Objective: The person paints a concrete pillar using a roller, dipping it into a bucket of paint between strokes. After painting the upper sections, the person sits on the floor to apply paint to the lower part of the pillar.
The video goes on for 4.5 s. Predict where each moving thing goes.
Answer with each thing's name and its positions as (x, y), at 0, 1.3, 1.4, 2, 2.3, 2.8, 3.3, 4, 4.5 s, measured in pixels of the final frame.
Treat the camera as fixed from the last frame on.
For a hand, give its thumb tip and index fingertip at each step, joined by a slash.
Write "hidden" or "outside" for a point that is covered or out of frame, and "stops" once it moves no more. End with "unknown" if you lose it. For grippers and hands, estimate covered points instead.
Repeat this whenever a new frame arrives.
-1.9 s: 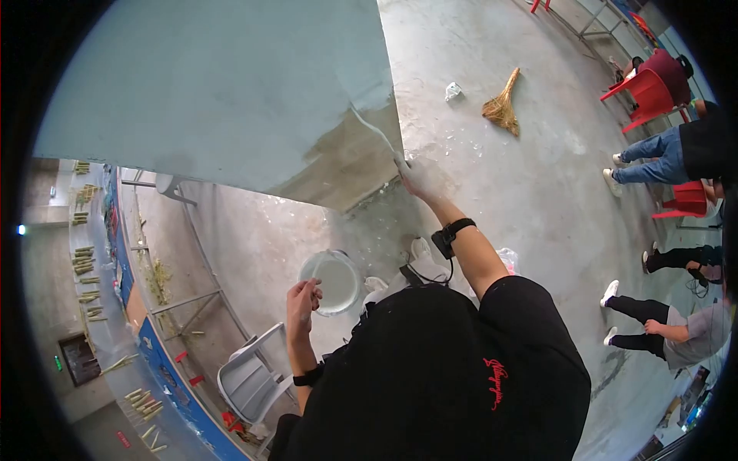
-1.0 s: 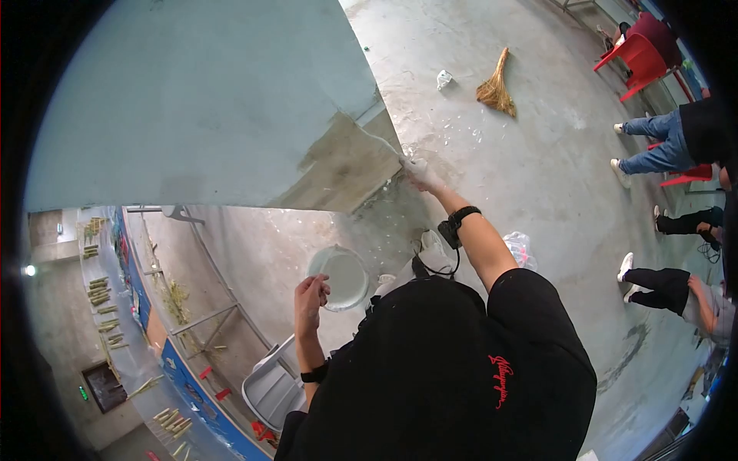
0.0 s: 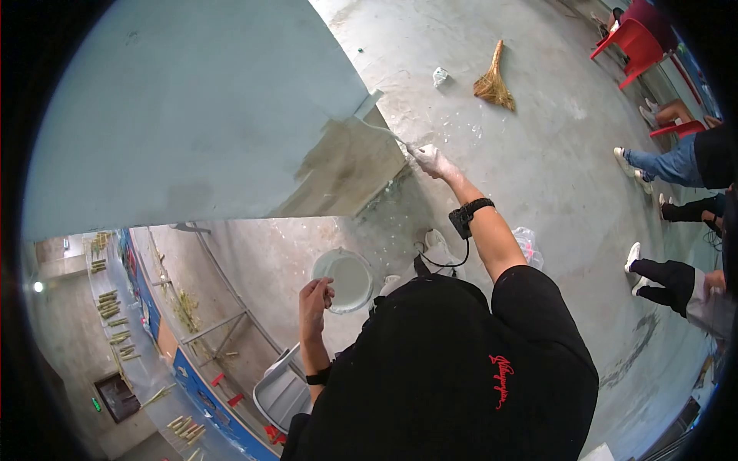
small paint roller: (379, 128) (384, 129) (384, 129) (376, 125) (377, 127) (380, 129) (394, 133) (393, 229) (399, 231)
white paint bucket: (343, 280) (345, 276) (345, 276) (344, 273) (344, 271) (344, 268) (346, 243) (360, 224) (373, 225)
left hand: (325, 279)/(332, 281) (329, 275)/(336, 277) (329, 275)/(336, 277) (327, 274)/(334, 276) (327, 273)/(335, 274) (325, 267)/(333, 268) (322, 238)/(327, 241) (335, 214)/(342, 219) (357, 217)/(364, 222)
right hand: (408, 148)/(417, 164) (409, 148)/(415, 153) (409, 148)/(415, 153) (409, 147)/(412, 153) (413, 159)/(402, 148) (411, 154)/(413, 158) (441, 151)/(450, 159) (431, 234)/(453, 239) (434, 238)/(429, 228)

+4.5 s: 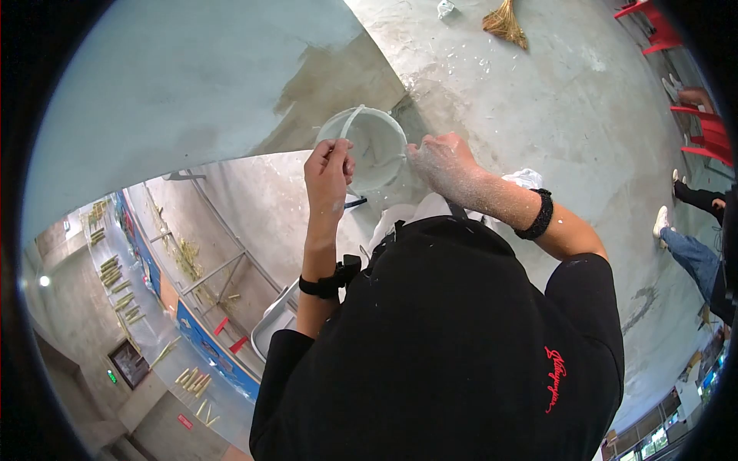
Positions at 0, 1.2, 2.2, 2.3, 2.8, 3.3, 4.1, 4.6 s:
small paint roller: (392, 158) (402, 166) (398, 165) (398, 164) (398, 159) (396, 161) (390, 161) (388, 173)
left hand: (343, 141)/(351, 147) (341, 140)/(352, 141) (331, 143)/(341, 145) (331, 142)/(341, 145) (329, 142)/(339, 144) stops
right hand: (432, 166)/(427, 155) (469, 177)/(467, 171) (465, 176)/(465, 170) (465, 176)/(465, 170) (447, 172)/(464, 167) (444, 172)/(460, 166) (442, 171)/(457, 166) (443, 179)/(454, 174)

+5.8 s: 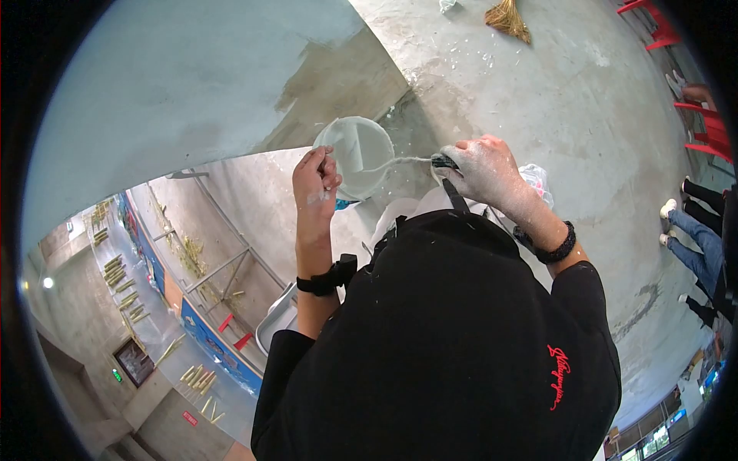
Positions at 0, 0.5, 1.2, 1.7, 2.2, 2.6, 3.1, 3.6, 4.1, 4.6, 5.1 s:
small paint roller: (393, 161) (392, 165) (392, 163) (378, 104) (370, 63) (373, 68) (361, 49) (371, 66) (364, 51) (366, 61) (365, 65)
white paint bucket: (353, 158) (352, 160) (351, 161) (346, 163) (332, 190) (330, 205) (331, 194) (330, 196) (335, 192) stops
left hand: (320, 148)/(330, 149) (320, 150)/(330, 151) (318, 151)/(328, 151) (313, 162)/(321, 161) (305, 193)/(312, 191) (303, 211)/(310, 209) (304, 202)/(312, 200) stops
right hand: (450, 170)/(455, 162) (448, 171)/(453, 163) (447, 172)/(452, 162) (434, 126)/(442, 116) (399, 85)/(406, 81) (399, 91)/(407, 91) (386, 77)/(394, 77) (399, 90)/(407, 93) (389, 78)/(398, 78) (396, 83)/(406, 87) (396, 86)/(403, 91)

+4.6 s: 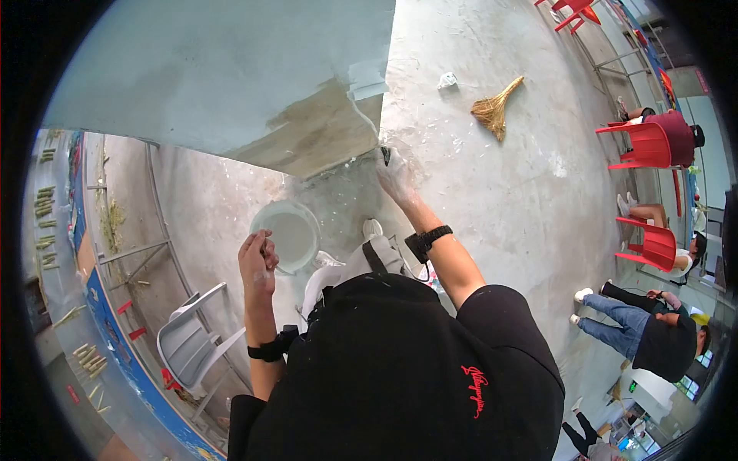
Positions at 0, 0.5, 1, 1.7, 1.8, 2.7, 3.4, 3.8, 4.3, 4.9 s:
small paint roller: (364, 118) (360, 120) (370, 109) (380, 111) (382, 116) (350, 105) (337, 102) (349, 124) (330, 115) (336, 125)
right hand: (380, 151)/(386, 157) (378, 152)/(381, 158) (387, 142)/(386, 147) (403, 142)/(405, 147) (403, 140)/(407, 147) (367, 142)/(364, 151) (360, 140)/(363, 151) (364, 157)/(366, 170) (346, 151)/(349, 169) (353, 159)/(354, 174)

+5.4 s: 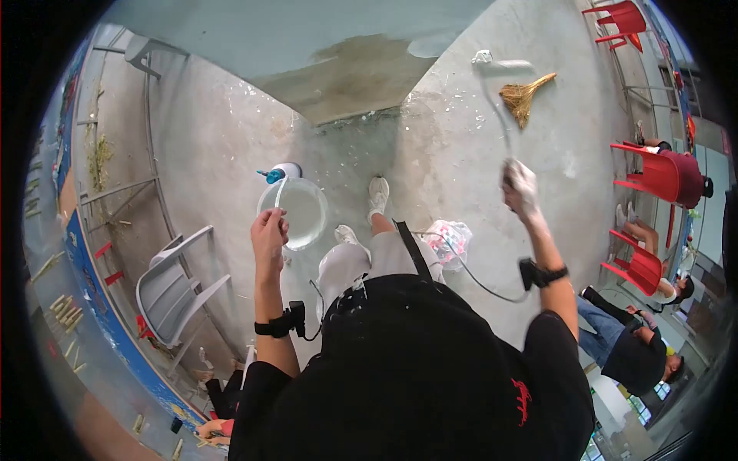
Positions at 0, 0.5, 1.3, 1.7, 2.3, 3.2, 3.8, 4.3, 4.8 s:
small paint roller: (497, 111) (490, 204) (346, 147) (354, 148) (355, 154) (406, 109) (428, 90) (424, 94) (432, 84)
white paint bucket: (293, 213) (287, 221) (326, 141) (338, 148) (340, 151) (318, 155) stops
left hand: (278, 210)/(285, 213) (285, 211)/(292, 216) (324, 130)/(327, 134) (340, 135)/(341, 139) (341, 138)/(343, 142) (321, 146)/(322, 151) (319, 149)/(320, 153) stops
right hand: (511, 161)/(508, 178) (515, 255)/(515, 273) (363, 149)/(371, 147) (363, 149)/(369, 145) (368, 158)/(376, 156) (412, 133)/(413, 136) (428, 115)/(427, 115) (426, 120)/(425, 120) (432, 111)/(431, 111)

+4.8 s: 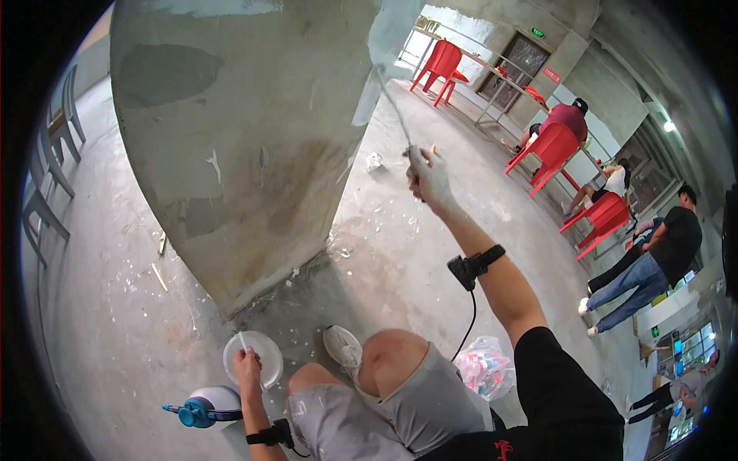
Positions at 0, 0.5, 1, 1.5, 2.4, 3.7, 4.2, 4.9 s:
small paint roller: (394, 108) (412, 32) (373, 103) (387, 55) (363, 146) (385, 132) (363, 190) (348, 220)
right hand: (413, 148)/(405, 160) (428, 70)/(410, 91) (386, 147)/(379, 176) (399, 95)/(390, 127) (379, 181)/(376, 208) (399, 163)/(393, 188) (381, 214)/(383, 238) (367, 238)/(375, 259)

